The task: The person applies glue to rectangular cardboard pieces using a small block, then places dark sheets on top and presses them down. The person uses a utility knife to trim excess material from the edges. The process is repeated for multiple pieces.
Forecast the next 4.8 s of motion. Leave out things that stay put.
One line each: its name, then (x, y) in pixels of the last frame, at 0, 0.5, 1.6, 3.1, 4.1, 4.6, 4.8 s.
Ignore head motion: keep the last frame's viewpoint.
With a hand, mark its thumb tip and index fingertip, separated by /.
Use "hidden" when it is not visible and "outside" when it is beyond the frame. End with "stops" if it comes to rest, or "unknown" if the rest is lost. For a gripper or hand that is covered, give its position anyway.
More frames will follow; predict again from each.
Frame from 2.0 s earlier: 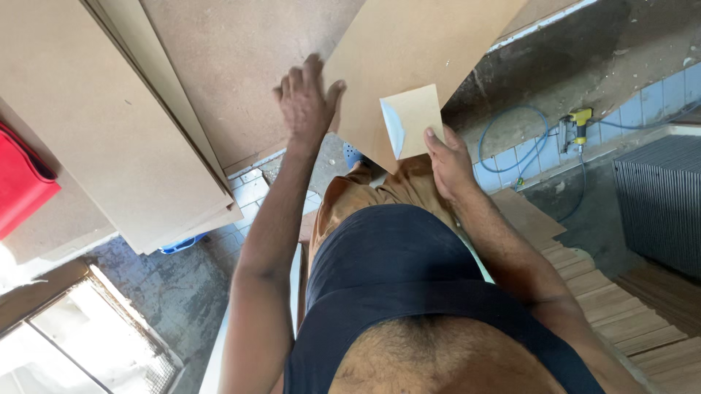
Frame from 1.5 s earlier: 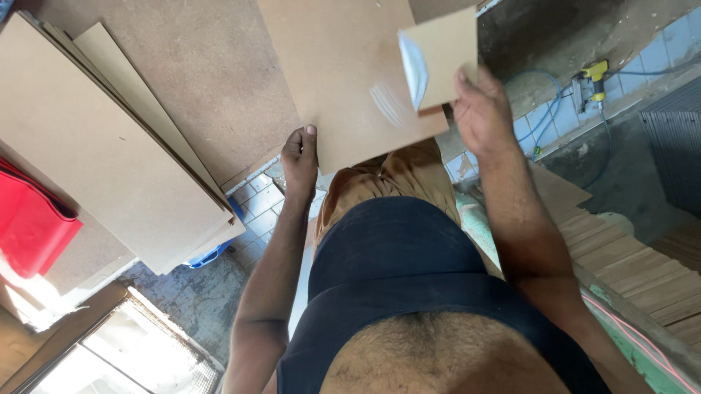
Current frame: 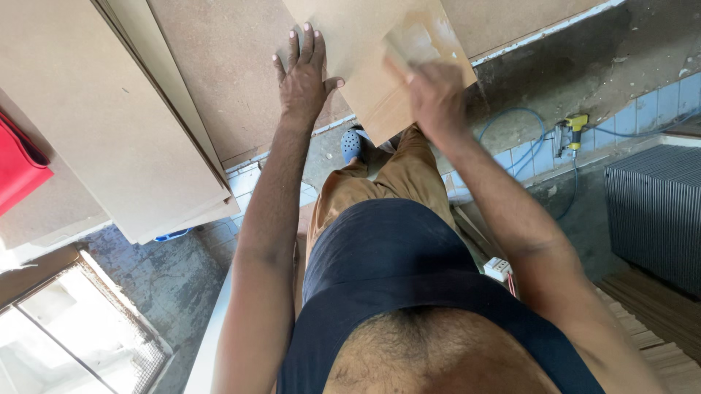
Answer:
rectangular brown cardboard panel: (378, 49) (360, 33) (384, 53) (406, 77) (428, 65) outside outside
small tan glue spreader block: (399, 57) (485, 78) outside (473, 49) (396, 139) (488, 80) (490, 82)
left hand: (342, 87)/(316, 31) (356, 113)/(347, 97) (308, 90)/(282, 77) (308, 91)/(299, 63) (307, 75)/(303, 52) (351, 128)/(336, 139) (345, 115)/(325, 120)
right hand: (412, 77)/(410, 73) (497, 89)/(491, 81) outside (478, 65)/(482, 54) (407, 153)/(402, 147) (501, 103)/(490, 91) (501, 105)/(488, 94)

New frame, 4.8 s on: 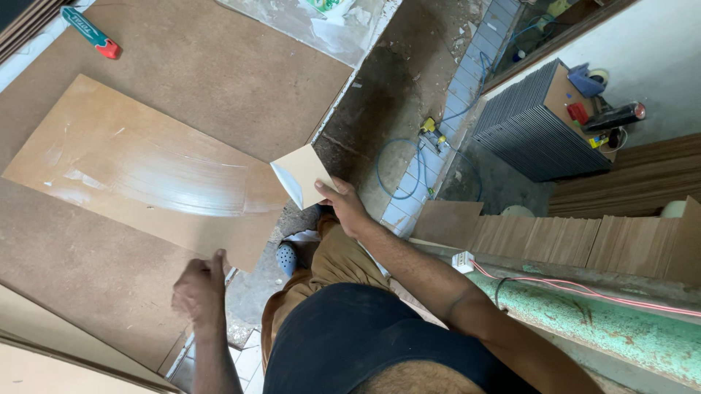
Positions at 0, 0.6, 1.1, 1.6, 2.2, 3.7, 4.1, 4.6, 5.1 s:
rectangular brown cardboard panel: (148, 170) (230, 201) (226, 203) (223, 201) (221, 194) (235, 189) (234, 188) (226, 190) (197, 221)
small tan glue spreader block: (303, 176) (253, 268) (224, 282) (236, 305) (307, 147) (245, 244) (238, 252) (313, 130) (352, 84)
left hand: (219, 259)/(207, 272) (217, 254)/(177, 232) (213, 254)/(172, 234) (208, 250)/(172, 233) (219, 286)/(143, 287) (238, 288)/(179, 298) (236, 289)/(177, 299) (235, 290)/(171, 303) (167, 278)/(116, 295)
right hand: (319, 186)/(311, 183) (282, 266)/(271, 261) (261, 273)/(251, 271) (272, 278)/(264, 276) (323, 149)/(320, 144) (271, 236)/(270, 236) (267, 246)/(265, 243) (321, 135)/(319, 130) (355, 101)/(353, 97)

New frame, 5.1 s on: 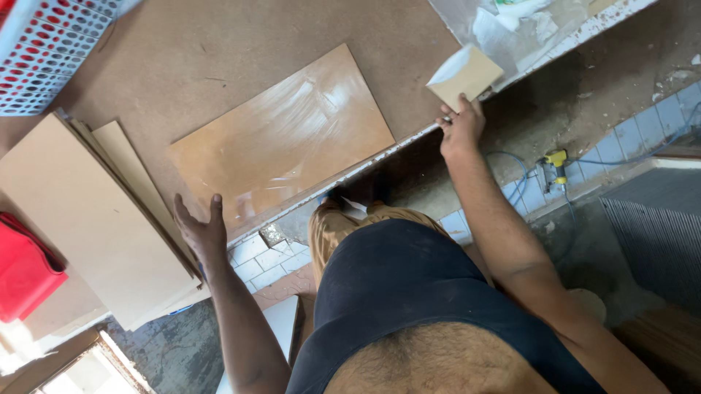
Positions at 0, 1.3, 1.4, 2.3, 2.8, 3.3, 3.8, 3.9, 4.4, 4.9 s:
small tan glue spreader block: (464, 77) (423, 45) stops
black covering sheet: hidden hidden outside (449, 217) (358, 188) (300, 172) (278, 150) (278, 147) (275, 142) (276, 140)
right hand: (458, 95)/(458, 90) (415, 218)/(419, 214) (373, 185)/(380, 176) (579, 142)/(580, 140) (422, 83)/(422, 79) (363, 75)/(363, 72) (347, 41)/(354, 41) (346, 40)/(352, 38) (341, 36)/(348, 38) (339, 36)/(346, 36)

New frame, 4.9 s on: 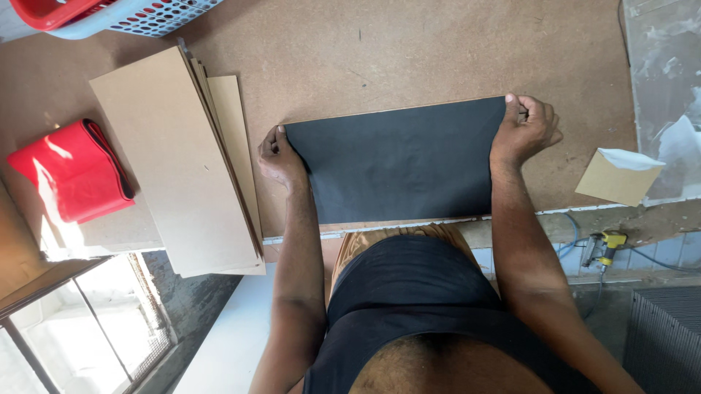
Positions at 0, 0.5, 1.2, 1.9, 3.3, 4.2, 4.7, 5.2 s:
black covering sheet: (396, 164) (397, 161) (418, 147) (413, 147) (399, 149) (412, 149) stops
left hand: (280, 127)/(279, 130) (282, 127)/(281, 129) (312, 189)/(308, 185) (353, 170)/(325, 155) (346, 141)/(312, 111) (354, 140)/(317, 112) (466, 181)/(448, 139) (319, 203)/(285, 191)
right hand: (509, 98)/(517, 103) (511, 97)/(519, 101) (529, 186)/(535, 182) (511, 159)/(524, 146) (433, 129)/(478, 87) (480, 150)/(536, 123) (484, 148)/(540, 119) (465, 153)/(509, 124)

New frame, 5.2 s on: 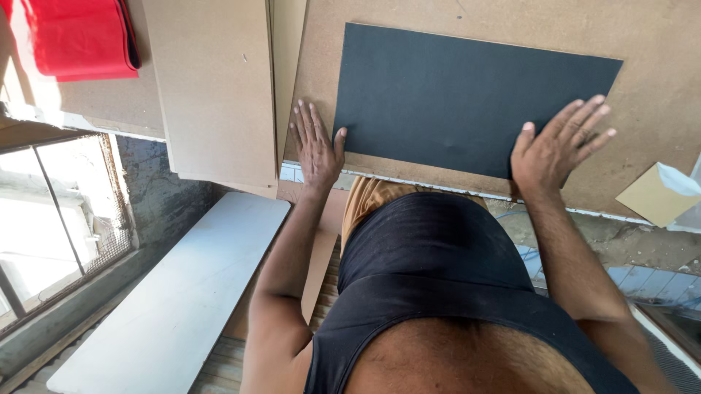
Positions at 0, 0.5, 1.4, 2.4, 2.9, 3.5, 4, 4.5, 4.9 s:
rectangular brown cardboard panel: hidden hidden hidden (483, 82) (450, 110) (444, 112) (450, 116) (468, 111) (485, 131)
black covering sheet: (466, 104) (487, 115) (470, 95) hidden hidden hidden hidden hidden hidden
teal and red utility knife: hidden hidden hidden hidden (589, 84) (573, 66) (579, 100) (618, 217) (658, 182)
left hand: (342, 130)/(310, 105) (347, 147)/(313, 121) (347, 126)/(336, 128) (484, 134)/(513, 107) (530, 135)/(543, 58) (530, 133)/(541, 53) (537, 139)/(549, 57) (548, 126)/(533, 44) (501, 121)/(485, 63)
right hand: (517, 121)/(578, 101) (346, 107)/(348, 44) (594, 141)/(619, 130) unknown

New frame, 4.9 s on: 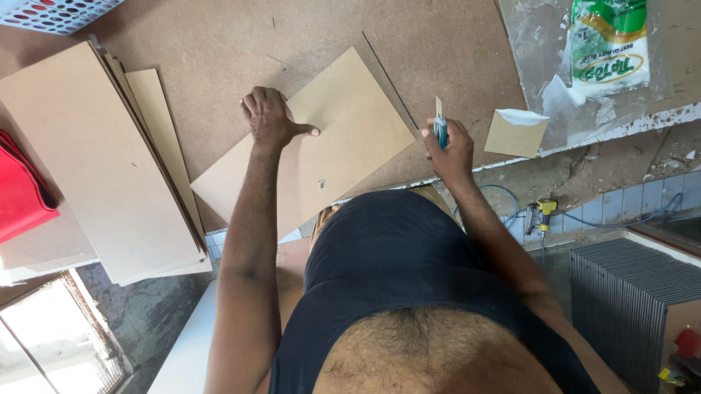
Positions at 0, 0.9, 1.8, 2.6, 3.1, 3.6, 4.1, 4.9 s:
rectangular brown cardboard panel: (312, 148) (213, 141) (244, 186) (249, 194) (285, 184) (251, 172) (241, 187) (208, 55)
teal and red utility knife: (440, 128) (446, 137) (309, 144) (349, 178) (373, 198) (419, 163) (401, 159) (380, 85)
left hand: (317, 135)/(279, 99) (100, 176)/(87, 159) (299, 175)/(247, 138) (303, 179)/(256, 142) (295, 163)/(259, 140) (253, 218)/(242, 230) (255, 255)/(238, 230) (154, 174)/(151, 143)
right hand: (425, 132)/(431, 122) (432, 129)/(436, 120) (313, 146)/(303, 125) (260, 123)/(268, 119) (366, 194)/(352, 181) (408, 165)/(405, 148) (388, 167)/(380, 142) (376, 71)/(393, 31)

